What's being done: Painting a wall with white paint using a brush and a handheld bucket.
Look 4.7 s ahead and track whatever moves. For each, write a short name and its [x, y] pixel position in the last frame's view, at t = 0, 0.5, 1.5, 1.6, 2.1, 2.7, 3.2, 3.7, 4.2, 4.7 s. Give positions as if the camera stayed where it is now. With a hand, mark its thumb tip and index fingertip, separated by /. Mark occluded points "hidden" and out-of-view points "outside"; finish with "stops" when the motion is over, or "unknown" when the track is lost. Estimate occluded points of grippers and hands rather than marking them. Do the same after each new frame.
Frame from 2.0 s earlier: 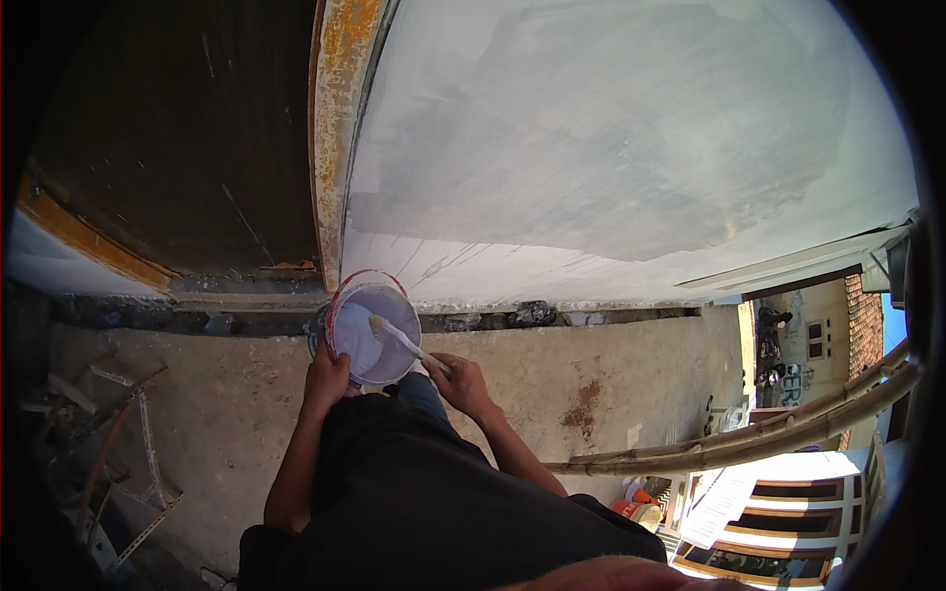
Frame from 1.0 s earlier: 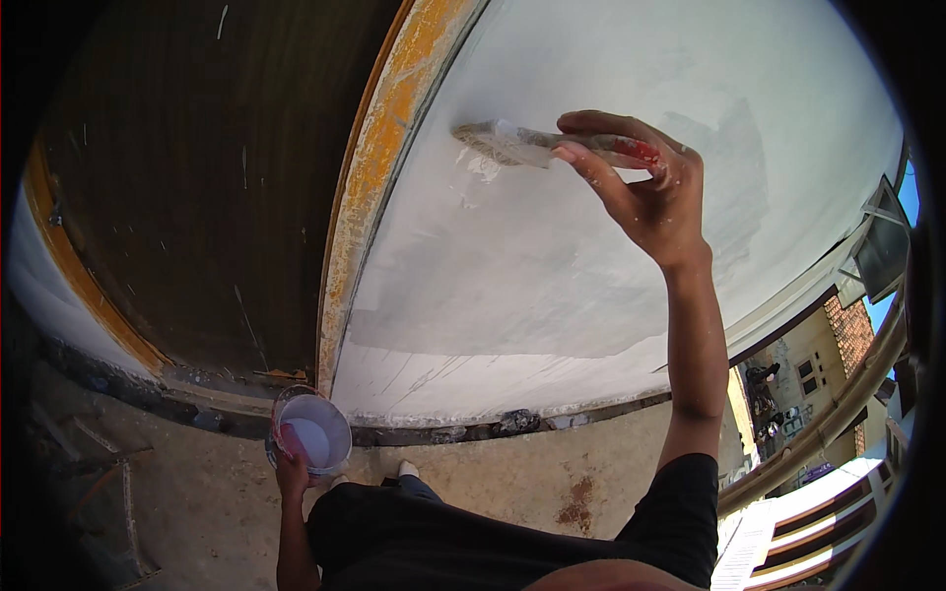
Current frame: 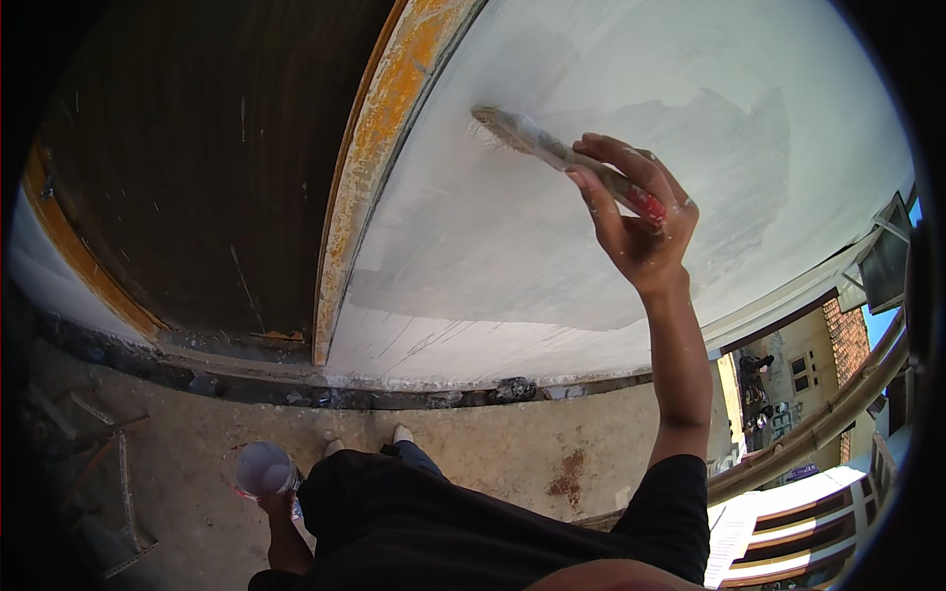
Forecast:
small paint bucket with red handle: [268, 474] [268, 457] [270, 464] [268, 458] [269, 447] [275, 459] [274, 464] [275, 464] [271, 475] [269, 468]
paintbrush with red-tipped handle: [557, 155] [549, 198] [682, 150] [766, 150] [771, 130] [744, 49] [627, 56] [474, 204] [451, 249] [448, 250]
left hand: [289, 486]/[270, 481] [263, 465]/[256, 469] [290, 481]/[265, 476] [290, 478]/[265, 470] [265, 458]/[258, 457] [302, 477]/[275, 470] [303, 483]/[277, 479] [287, 470]/[264, 462] [272, 484]/[265, 485] [268, 478]/[262, 474]
right hand: [567, 174]/[589, 148] [543, 238]/[560, 225] [698, 177]/[720, 168] [791, 175]/[796, 170] [782, 159]/[794, 154] [707, 76]/[734, 68] [575, 110]/[587, 97] [450, 254]/[459, 259] [433, 293]/[446, 295] [434, 289]/[441, 279]

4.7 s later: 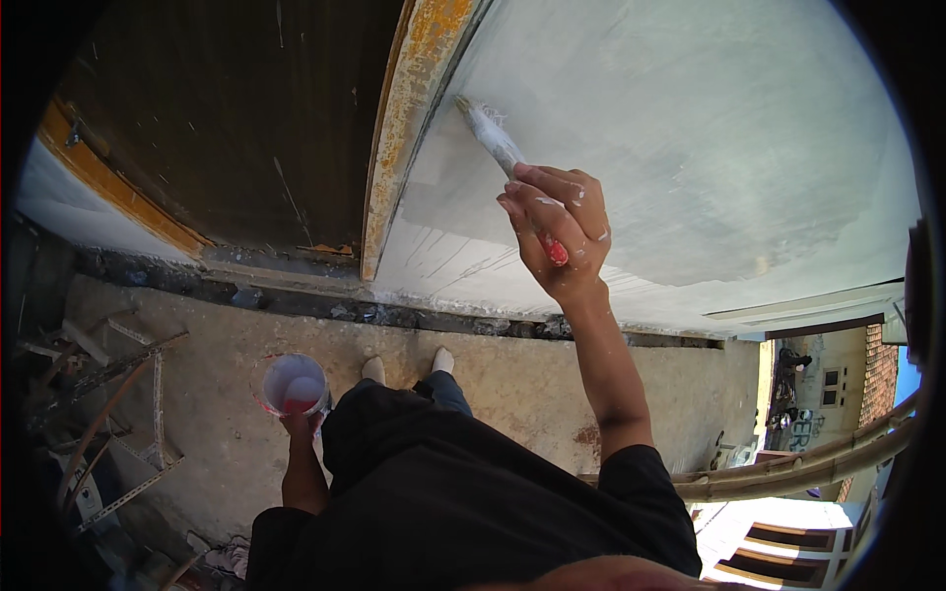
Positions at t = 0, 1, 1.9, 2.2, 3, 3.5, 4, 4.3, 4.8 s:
small paint bucket with red handle: [296, 389] [284, 378] [288, 390] [286, 386] [289, 378] [291, 376] [316, 353] [343, 330] [384, 330]
paintbrush with red-tipped handle: [507, 160] [634, 203] [655, 233] [597, 231] [564, 249] [551, 284] [435, 319] [397, 341] [399, 336]
left hand: [294, 400]/[288, 395] [285, 389]/[280, 386] [288, 402]/[285, 397] [283, 402]/[280, 395] [289, 391]/[286, 385] [287, 387]/[286, 383] [309, 372]/[293, 360] [326, 352]/[309, 334] [365, 348]/[341, 316]
right hand: [486, 205]/[496, 193] [629, 242]/[646, 233] [649, 264]/[654, 257] [597, 271]/[605, 261] [557, 279]/[568, 269] [551, 299]/[552, 295] [471, 331]/[458, 328] [430, 349]/[419, 347] [417, 358]/[407, 338]

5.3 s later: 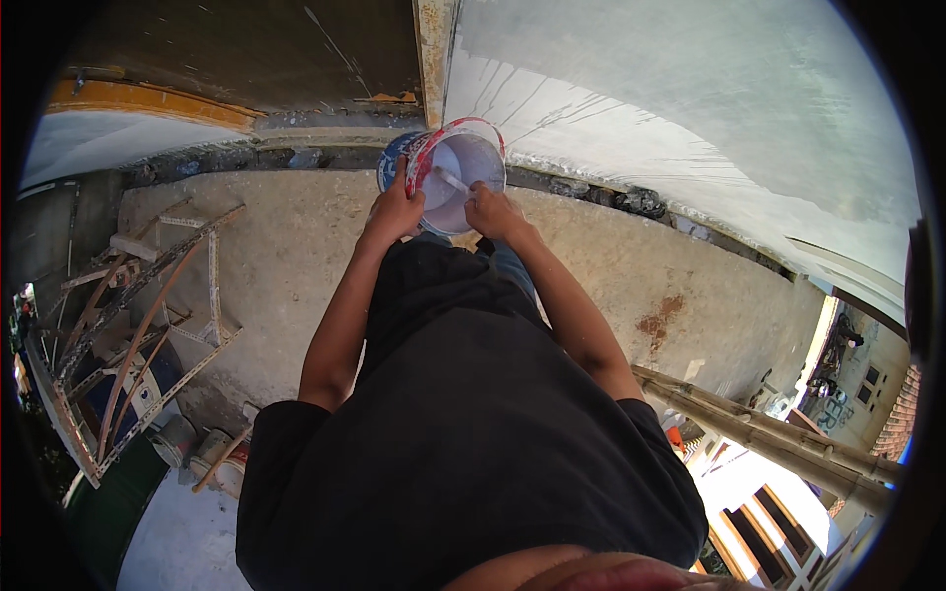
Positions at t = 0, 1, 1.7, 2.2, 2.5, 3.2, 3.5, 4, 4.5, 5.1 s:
small paint bucket with red handle: [445, 177] [442, 171] [444, 168] [441, 166] [438, 166] [361, 197] [322, 263] [326, 273] [325, 243] [330, 249]
paintbrush with red-tipped handle: [454, 182] [480, 179] [469, 179] [479, 171] [469, 175] [496, 92] [613, 133] [464, 93] [658, 160] [476, 120]
left hand: [419, 195]/[397, 163] [412, 184]/[405, 162] [411, 183]/[407, 164] [411, 181]/[405, 165] [408, 182]/[398, 162] [346, 215]/[340, 209] [317, 276]/[319, 274] [324, 298]/[327, 291] [321, 269]/[324, 259] [329, 276]/[338, 272]
right hand: [473, 205]/[478, 190] [498, 217]/[503, 199] [489, 214]/[493, 197] [496, 209]/[499, 192] [491, 209]/[493, 193] [508, 121]/[515, 115] [608, 155]/[613, 155] [470, 122]/[479, 122] [647, 171]/[649, 174] [490, 136]/[498, 133]

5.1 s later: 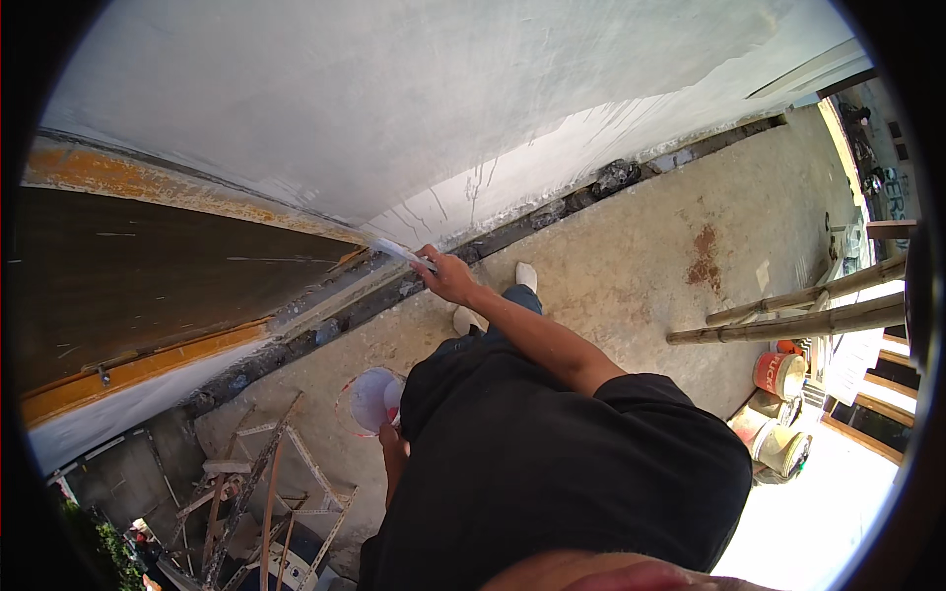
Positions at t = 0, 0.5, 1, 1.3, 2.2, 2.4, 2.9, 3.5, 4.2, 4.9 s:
small paint bucket with red handle: [380, 400] [392, 392] [416, 369] [421, 353] [396, 340] [403, 335] [422, 330] [430, 335] [413, 318] [412, 334]
paintbrush with red-tipped handle: [402, 253] [631, 134] [531, 158] [672, 128] [592, 152] [662, 120] [680, 122] [628, 134] [558, 159] [607, 135]
left hand: [391, 421]/[398, 413] [412, 408]/[419, 398] [409, 374]/[417, 364] [418, 365]/[427, 355] [399, 367]/[409, 359] [399, 360]/[410, 355] [421, 342]/[432, 339] [435, 353]/[444, 352] [408, 347]/[417, 346] [417, 361]/[412, 362]
right hand: [421, 258]/[427, 248] [623, 151]/[628, 157] [551, 177]/[553, 172] [667, 142]/[669, 148] [615, 158]/[615, 156] [666, 136]/[667, 138] [677, 134]/[678, 139] [637, 150]/[637, 154] [575, 177]/[577, 178] [604, 156]/[612, 161]

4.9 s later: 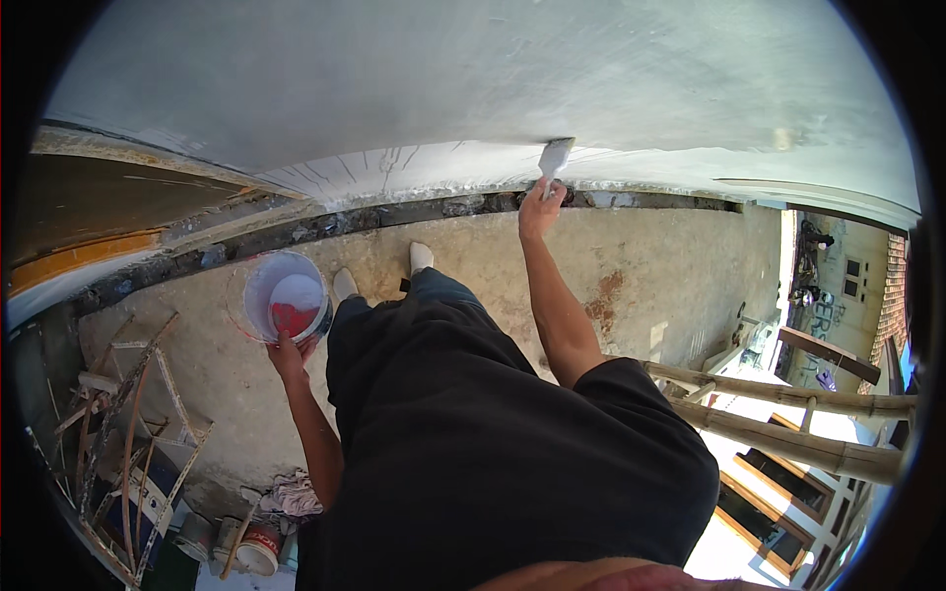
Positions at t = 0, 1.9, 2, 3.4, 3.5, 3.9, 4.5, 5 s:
small paint bucket with red handle: [285, 298] [253, 289] [253, 289] [247, 321] [245, 324] [244, 335] [243, 331] [243, 324]
paintbrush with red-tipped handle: [553, 163] [381, 178] [384, 178] [296, 186] [324, 179] [290, 199] [359, 168] [357, 173]
left hand: [283, 329]/[279, 326] [243, 320]/[235, 308] [243, 320]/[235, 308] [238, 352]/[233, 343] [238, 355]/[233, 346] [240, 365]/[237, 358] [239, 362]/[237, 354] [235, 356]/[233, 348]
right hand: [540, 183]/[546, 190] [373, 202]/[385, 199] [380, 199]/[392, 198] [302, 212]/[314, 203] [327, 206]/[340, 204] [303, 220]/[312, 211] [368, 191]/[381, 193] [359, 203]/[370, 202]

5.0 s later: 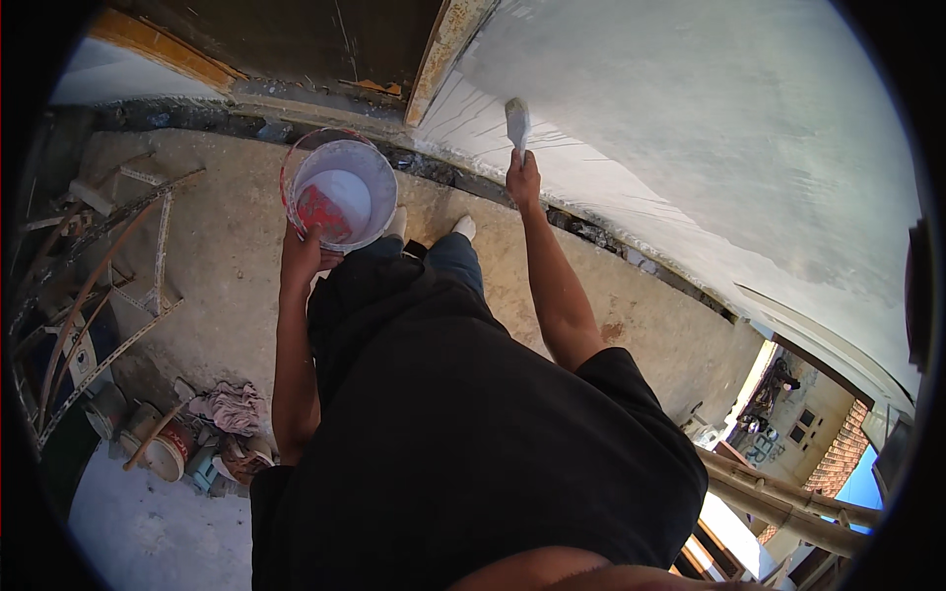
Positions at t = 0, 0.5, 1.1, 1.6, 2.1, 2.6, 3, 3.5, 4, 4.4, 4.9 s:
small paint bucket with red handle: [343, 195] [348, 192] [348, 186] [345, 186] [348, 188] [349, 191] [345, 187] [353, 180] [375, 178] [394, 173] [461, 184]
paintbrush with red-tipped handle: [519, 129] [444, 138] [455, 116] [439, 104] [452, 110] [428, 107] [510, 126] [426, 158] [390, 175] [409, 175] [509, 193]
left hand: [317, 223]/[309, 215] [319, 218]/[311, 207] [320, 215]/[312, 206] [318, 213]/[311, 204] [320, 217]/[308, 201] [323, 219]/[311, 204] [321, 219]/[308, 201] [329, 212]/[305, 189] [354, 205]/[322, 173] [374, 204]/[337, 169] [433, 209]/[418, 187]
right hand: [509, 154]/[511, 159] [463, 155]/[471, 153] [454, 142]/[458, 138] [435, 126]/[437, 125] [444, 136]/[449, 139] [424, 128]/[426, 131] [488, 137]/[486, 142] [444, 178]/[447, 170] [407, 189]/[402, 173] [429, 189]/[429, 175] [526, 229]/[534, 212]

